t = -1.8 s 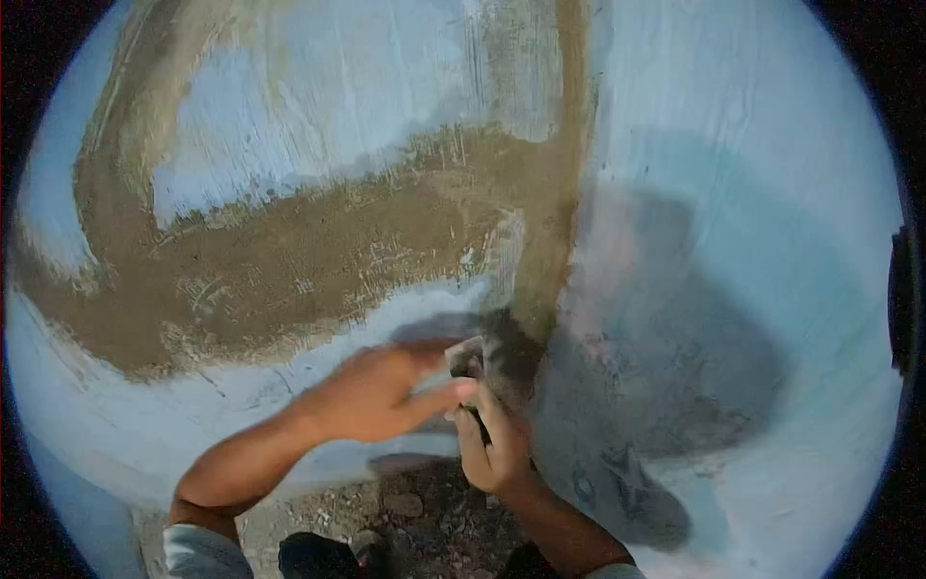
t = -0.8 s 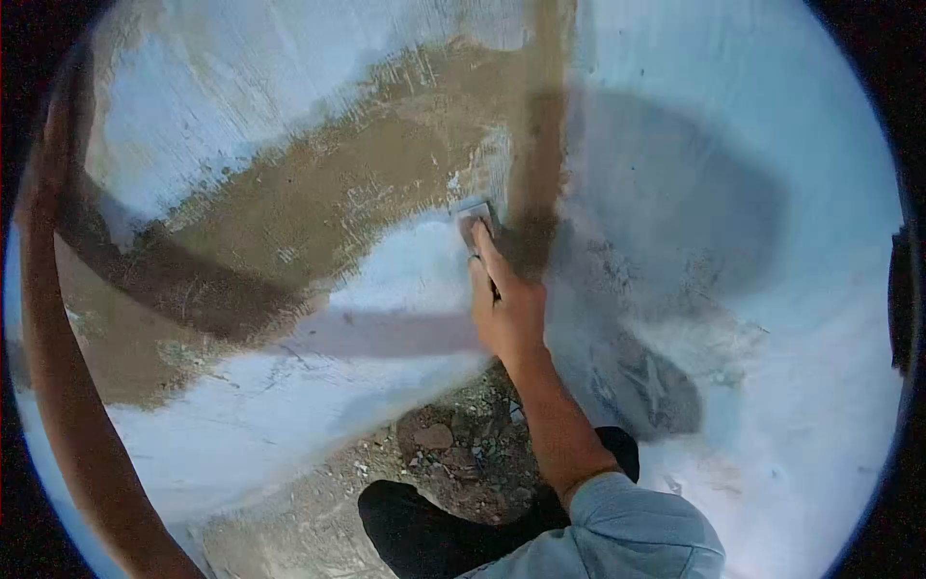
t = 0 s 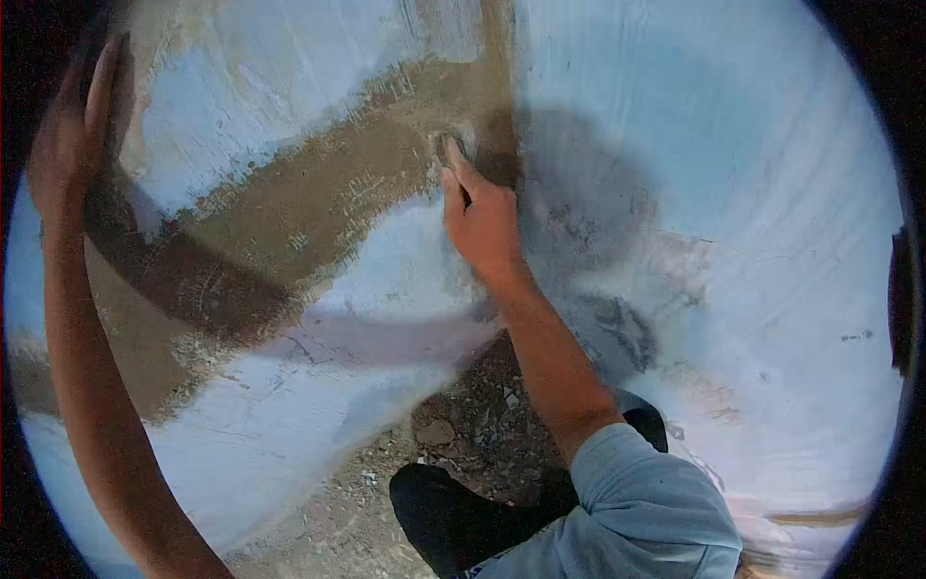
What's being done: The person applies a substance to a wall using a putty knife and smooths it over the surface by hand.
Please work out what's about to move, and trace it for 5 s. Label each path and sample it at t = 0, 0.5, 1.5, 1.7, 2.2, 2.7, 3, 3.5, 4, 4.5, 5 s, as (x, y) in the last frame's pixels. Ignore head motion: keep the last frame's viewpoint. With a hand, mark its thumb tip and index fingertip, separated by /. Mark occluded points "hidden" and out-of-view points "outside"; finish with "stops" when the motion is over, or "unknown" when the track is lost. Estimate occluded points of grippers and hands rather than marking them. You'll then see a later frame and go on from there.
putty knife with wooden handle: (463, 182) (470, 201) (472, 196) (471, 193) (449, 224) (454, 246) (454, 244) (442, 191) (450, 220) (457, 211) (441, 190)
right hand: (448, 187)/(451, 156) (454, 190)/(460, 155) (455, 192)/(461, 159) (458, 185)/(463, 154) (434, 222)/(438, 189) (439, 230)/(439, 198) (437, 225)/(439, 191) (428, 187)/(431, 154) (433, 199)/(432, 166) (440, 199)/(439, 168) (429, 190)/(430, 151)

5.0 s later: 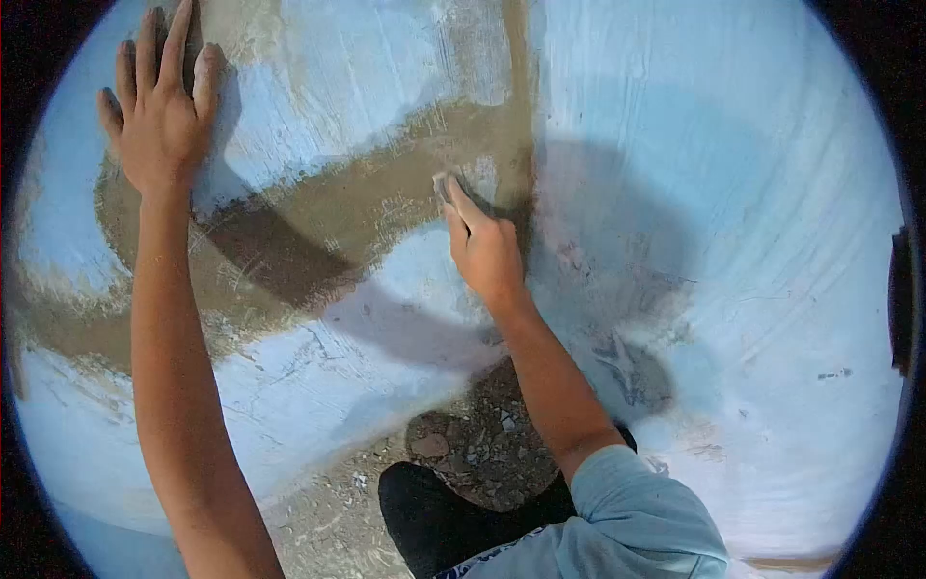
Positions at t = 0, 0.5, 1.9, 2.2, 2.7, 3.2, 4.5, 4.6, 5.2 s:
putty knife with wooden handle: (462, 217) (490, 429) (515, 208) (526, 203) (501, 206) (499, 201) (505, 204) (493, 209) (485, 204)
right hand: (451, 216)/(455, 182) (499, 440)/(495, 435) (499, 199)/(499, 197) (506, 187)/(503, 180) (481, 190)/(477, 185) (471, 188)/(458, 198) (471, 193)/(459, 196) (460, 200)/(449, 205) (440, 200)/(432, 205)

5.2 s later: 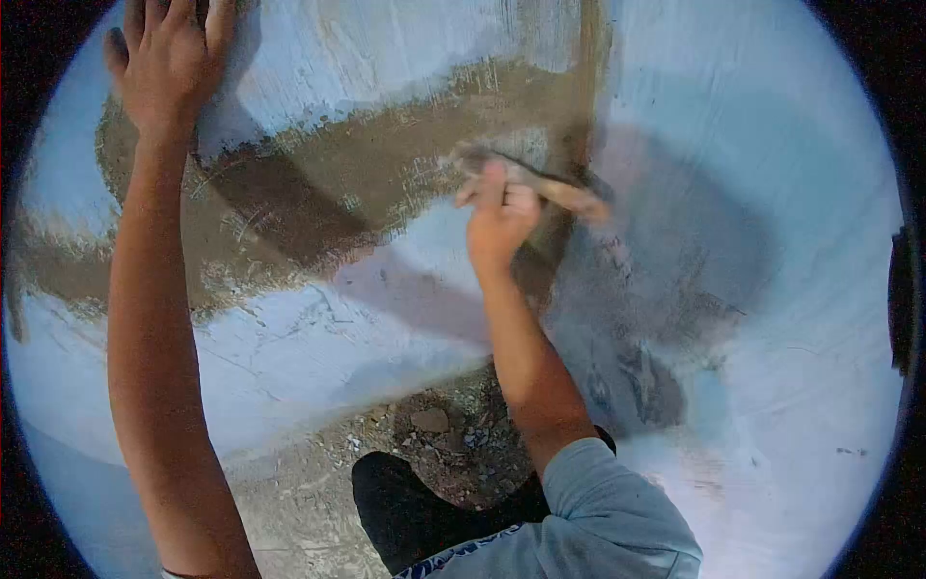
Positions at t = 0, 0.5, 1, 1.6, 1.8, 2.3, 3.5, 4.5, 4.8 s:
putty knife with wooden handle: (531, 179) (516, 181) (516, 180) (549, 172) (554, 170) (543, 177) (542, 233) (494, 395) (479, 366)
right hand: (482, 168)/(471, 171) (492, 157)/(477, 166) (482, 164)/(470, 170) (510, 153)/(492, 165) (505, 155)/(487, 167) (497, 155)/(483, 168) (510, 184)/(512, 168) (474, 391)/(480, 398) (464, 385)/(468, 359)

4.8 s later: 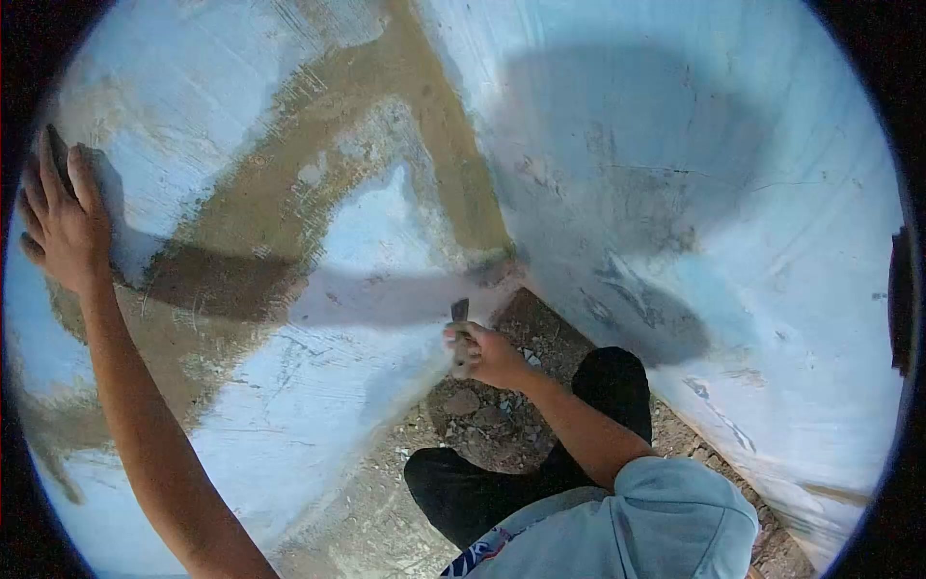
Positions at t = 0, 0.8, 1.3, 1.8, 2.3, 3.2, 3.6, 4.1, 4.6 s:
putty knife with wooden handle: (460, 339) (441, 236) (449, 226) (405, 196) (402, 223) (390, 238) (374, 216) (391, 235) (362, 193)
right hand: (452, 363)/(448, 337) (437, 246)/(429, 211) (441, 217)/(430, 187) (395, 208)/(380, 180) (395, 231)/(380, 203) (383, 238)/(366, 211) (370, 229)/(355, 201) (382, 240)/(369, 213) (359, 210)/(344, 178)

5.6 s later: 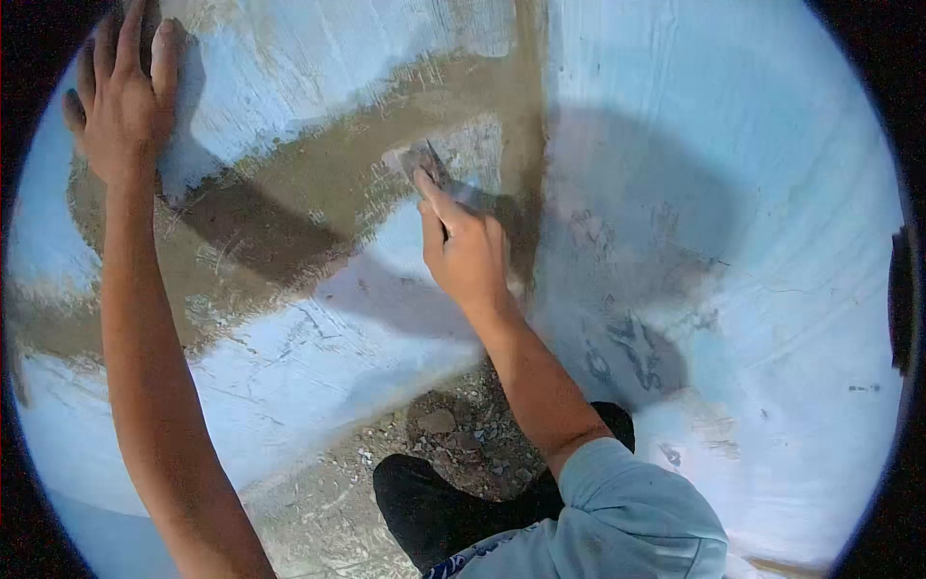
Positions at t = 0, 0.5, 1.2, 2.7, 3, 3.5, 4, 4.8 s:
putty knife with wooden handle: (443, 200) (435, 206) (429, 218) (430, 241) (420, 239) (436, 244) (418, 228) (480, 184)
right hand: (431, 210)/(426, 177) (423, 212)/(418, 177) (418, 228)/(407, 195) (424, 252)/(406, 221) (411, 249)/(394, 220) (421, 247)/(406, 217) (413, 239)/(399, 209) (482, 199)/(463, 159)

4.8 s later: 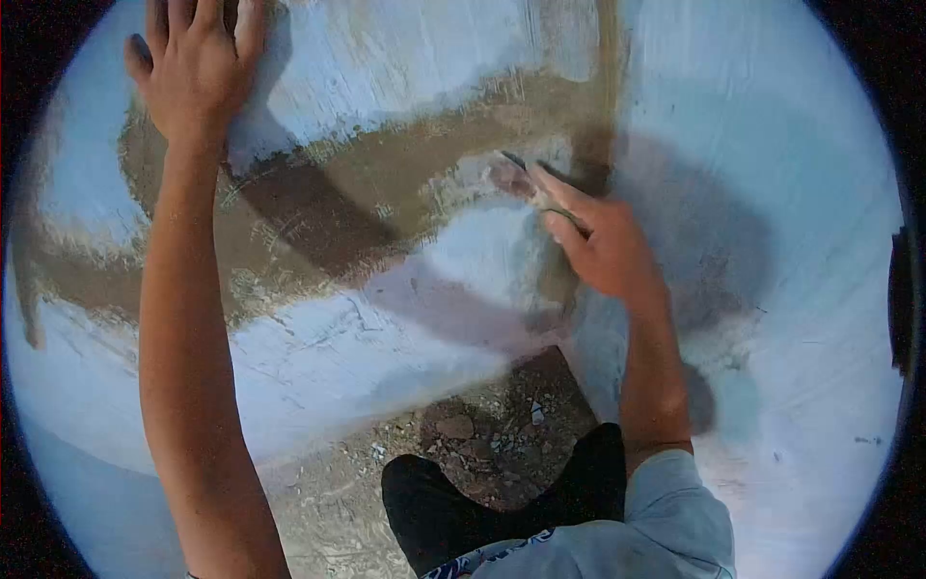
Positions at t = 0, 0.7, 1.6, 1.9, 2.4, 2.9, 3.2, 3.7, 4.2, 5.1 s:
putty knife with wooden handle: (553, 204) (497, 265) (528, 249) (562, 167) (555, 178) (539, 176) (547, 130) (514, 108) (489, 115) (495, 111)
right hand: (553, 219)/(539, 178) (491, 266)/(493, 249) (498, 254)/(503, 246) (509, 170)/(508, 174) (506, 172)/(497, 182) (488, 172)/(481, 187) (469, 144)/(477, 140) (437, 149)/(457, 141) (456, 166)/(466, 154) (454, 156)/(463, 143)

